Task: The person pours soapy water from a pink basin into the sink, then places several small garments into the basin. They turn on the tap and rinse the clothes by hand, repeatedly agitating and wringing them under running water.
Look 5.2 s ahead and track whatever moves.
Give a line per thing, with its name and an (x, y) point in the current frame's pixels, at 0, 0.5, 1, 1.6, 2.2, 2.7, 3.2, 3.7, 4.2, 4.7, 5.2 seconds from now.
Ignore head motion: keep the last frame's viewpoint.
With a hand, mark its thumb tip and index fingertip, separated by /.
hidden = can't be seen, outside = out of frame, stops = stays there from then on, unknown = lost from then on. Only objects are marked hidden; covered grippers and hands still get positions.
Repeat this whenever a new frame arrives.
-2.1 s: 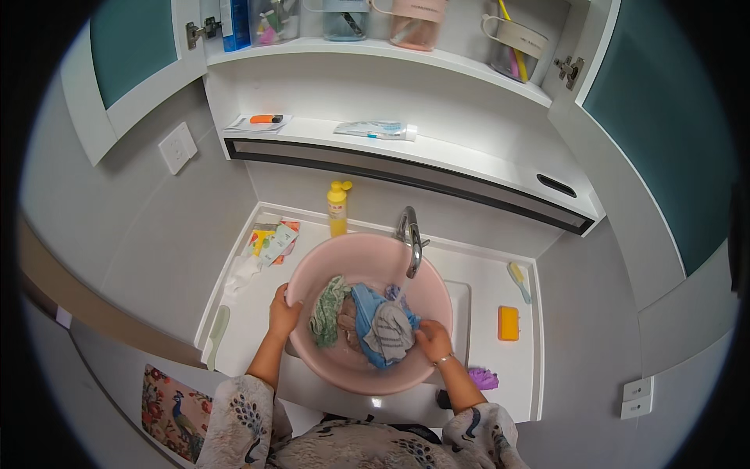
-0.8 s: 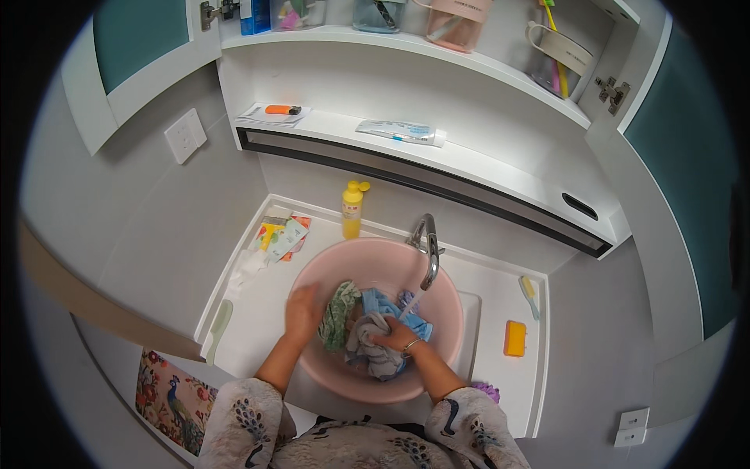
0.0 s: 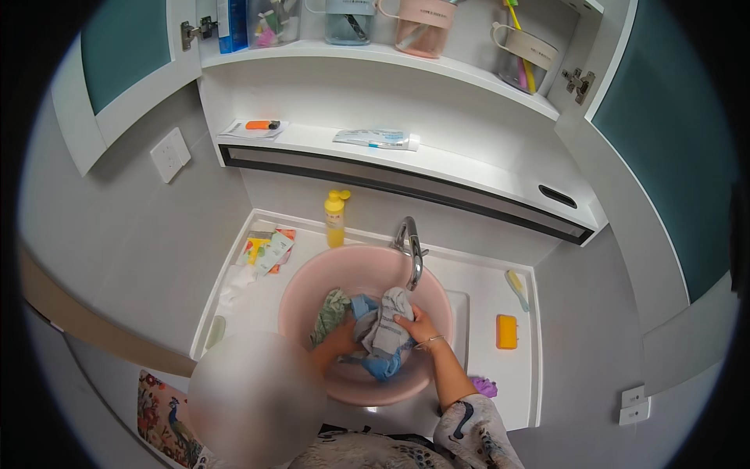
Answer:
light grey garment: (387, 322) (363, 304) (359, 304) (350, 305) stops
blue garment: (380, 359) (380, 359) (380, 359) (378, 349) (355, 310) (366, 350) (366, 349) (365, 352) (365, 351) (366, 351) (349, 363)
lavender garment: (396, 305) (396, 305) (396, 305) (396, 305) (396, 305) (398, 351) (397, 358) (398, 333) (402, 333) (388, 354) (385, 332)
left hand: (358, 340)/(358, 323) (322, 307)/(317, 292) (345, 328)/(339, 309) (370, 328)/(361, 325) (325, 310)/(325, 296) (338, 362)/(346, 350) (348, 380)/(352, 365) (346, 380)/(350, 366) (343, 370)/(347, 346) (345, 370)/(349, 353) (335, 342)/(332, 340)
right hand: (394, 318)/(397, 305) (411, 306)/(409, 288) (385, 339)/(385, 307) (383, 333)/(396, 333) (414, 319)/(414, 313) (398, 328)/(402, 325) (398, 344)/(397, 327) (402, 347)/(404, 337) (381, 338)/(387, 329) (397, 359)/(393, 345) (372, 353)/(365, 340)

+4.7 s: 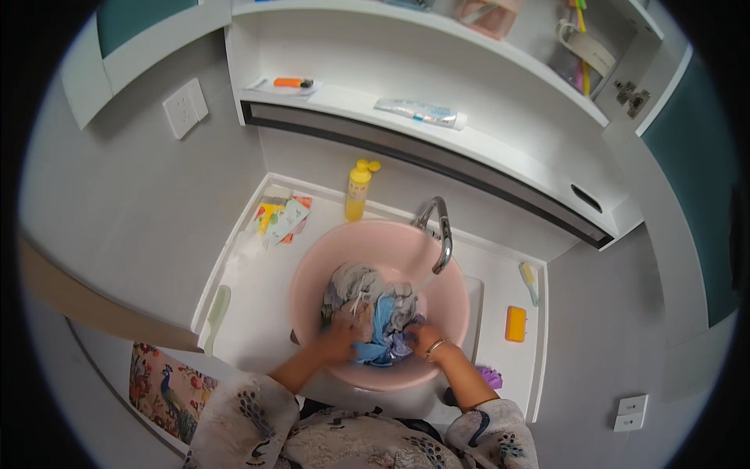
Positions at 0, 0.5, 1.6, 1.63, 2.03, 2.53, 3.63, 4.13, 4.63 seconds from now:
light grey garment: (366, 288) (363, 281) (382, 282) (375, 280) (378, 274) (382, 286) (393, 282) (380, 279) (376, 276)
blue garment: (380, 333) (359, 343) (371, 343) (366, 342) (378, 332) (362, 345) (387, 347) stops
beige-pink garment: (355, 322) (355, 309) (365, 304) (359, 303) (367, 294) (363, 308) (372, 313) stops
lavender garment: (405, 339) (422, 326) stops
left hand: (354, 350)/(360, 333) (345, 319)/(341, 317) (367, 304)/(363, 293) (364, 302)/(361, 291) (346, 291)/(351, 268) (358, 300)/(356, 283) (364, 294)/(367, 272) (343, 327)/(347, 301) (344, 322)/(346, 303)
right hand: (409, 343)/(406, 328) (382, 334)/(376, 319) (391, 315)/(398, 313) (391, 313)/(396, 309) (422, 305)/(430, 286) (386, 341)/(382, 339) (414, 307)/(418, 297) (401, 289)/(403, 280) (399, 272)/(399, 269)

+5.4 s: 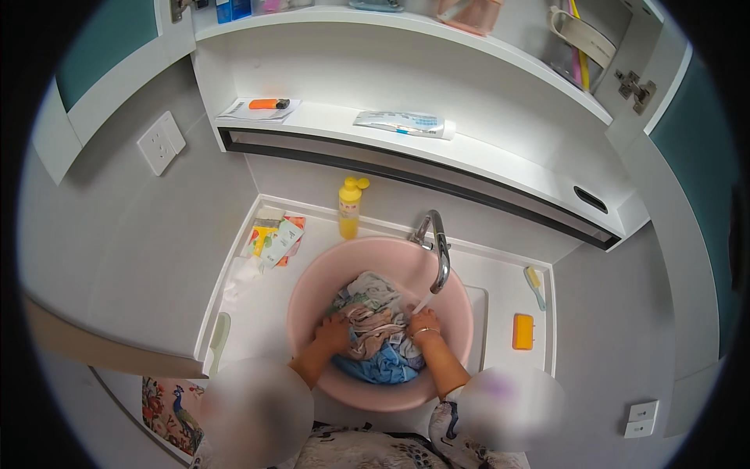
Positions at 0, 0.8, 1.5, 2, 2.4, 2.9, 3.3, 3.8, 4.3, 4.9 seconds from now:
light grey garment: (375, 294) (375, 294) (381, 291) (373, 291) (372, 292) (382, 300) (384, 304) (384, 307) (381, 319) (378, 308)
beige-pink garment: (370, 335) (373, 334) (353, 320) (353, 320) (353, 320) (362, 336) (355, 328) (377, 340) (377, 340) (363, 336)
left hand: (351, 346)/(346, 320) (359, 337)/(360, 318) (418, 306)/(416, 302) (422, 296)/(422, 296) (417, 328)/(408, 312) (401, 322)/(398, 301) (386, 337)/(384, 320) (374, 313)/(371, 289) (348, 309)/(350, 297) (343, 322)/(342, 313)
right hand: (410, 322)/(412, 310) (433, 317)/(432, 304) (457, 316)/(472, 296) (452, 318)/(469, 297) unknown

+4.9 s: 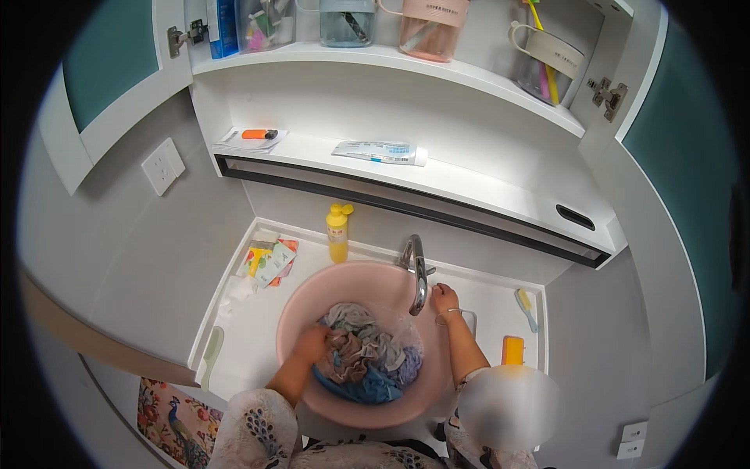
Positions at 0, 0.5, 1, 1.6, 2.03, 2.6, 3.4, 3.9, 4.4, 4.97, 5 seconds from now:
left hand: (330, 342)/(330, 333) (293, 313)/(290, 295) (293, 318)/(283, 298) (293, 317)/(284, 298) (292, 317)/(284, 298) (294, 316)/(286, 296) (304, 324)/(302, 307) stops
right hand: (433, 286)/(437, 284) (434, 283)/(435, 279) (429, 272)/(429, 274) (428, 277)/(429, 277) (430, 280)/(431, 279) (436, 314)/(447, 298) (396, 321)/(403, 310) (384, 307)/(388, 300) (393, 311)/(398, 312) (432, 343)/(432, 318) (432, 344)/(433, 317)

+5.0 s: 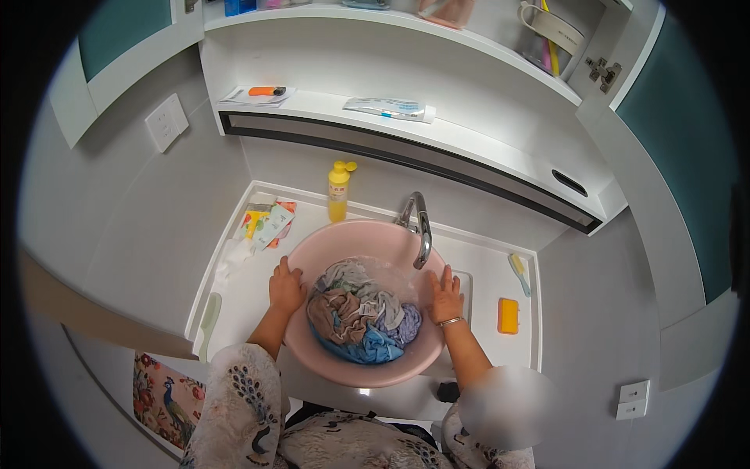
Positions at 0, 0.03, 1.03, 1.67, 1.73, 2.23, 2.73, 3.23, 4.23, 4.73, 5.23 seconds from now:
light grey garment: (363, 292) (363, 292) (363, 292) (347, 275) (346, 274) (352, 276) (346, 277) (348, 293) (375, 287) (369, 282) (369, 282)
beige-pink garment: (337, 317) (337, 317) (337, 317) (337, 317) (337, 317) (337, 317) (337, 317) (353, 332) (347, 329) (343, 323) (340, 321)
left hand: (302, 286)/(300, 272) (303, 286)/(300, 272) (302, 286)/(300, 265) (386, 290)/(381, 285) (392, 289)/(386, 284) (414, 276)/(407, 275) (407, 287)/(400, 279) (373, 300)/(361, 289) (344, 319)/(343, 302) (318, 332)/(321, 316) (306, 302)/(306, 292)
right hand: (432, 302)/(432, 276) (432, 303)/(432, 275) (430, 301)/(433, 278) (430, 307)/(431, 287) (429, 306)/(431, 286) (430, 304)/(431, 287) (429, 305)/(430, 292) (432, 303)/(433, 292) (433, 304)/(434, 293) (433, 305)/(435, 294) (432, 304)/(436, 286)

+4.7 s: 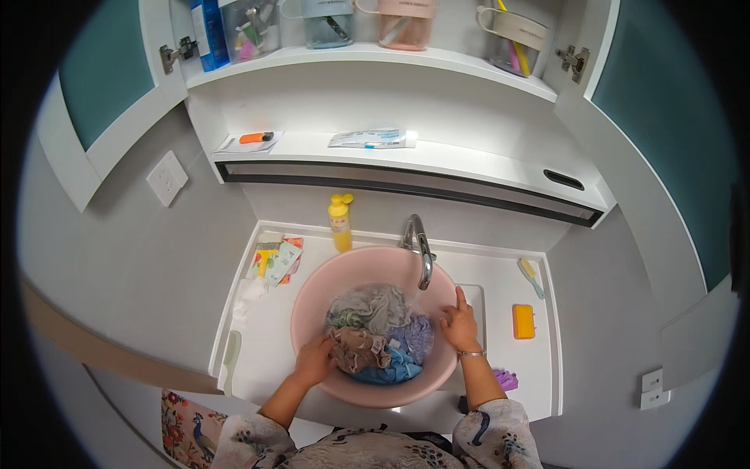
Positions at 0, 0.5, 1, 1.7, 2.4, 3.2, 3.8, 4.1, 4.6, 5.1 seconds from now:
left hand: (335, 360)/(337, 345) (321, 333)/(319, 323) (323, 329)/(321, 325) stops

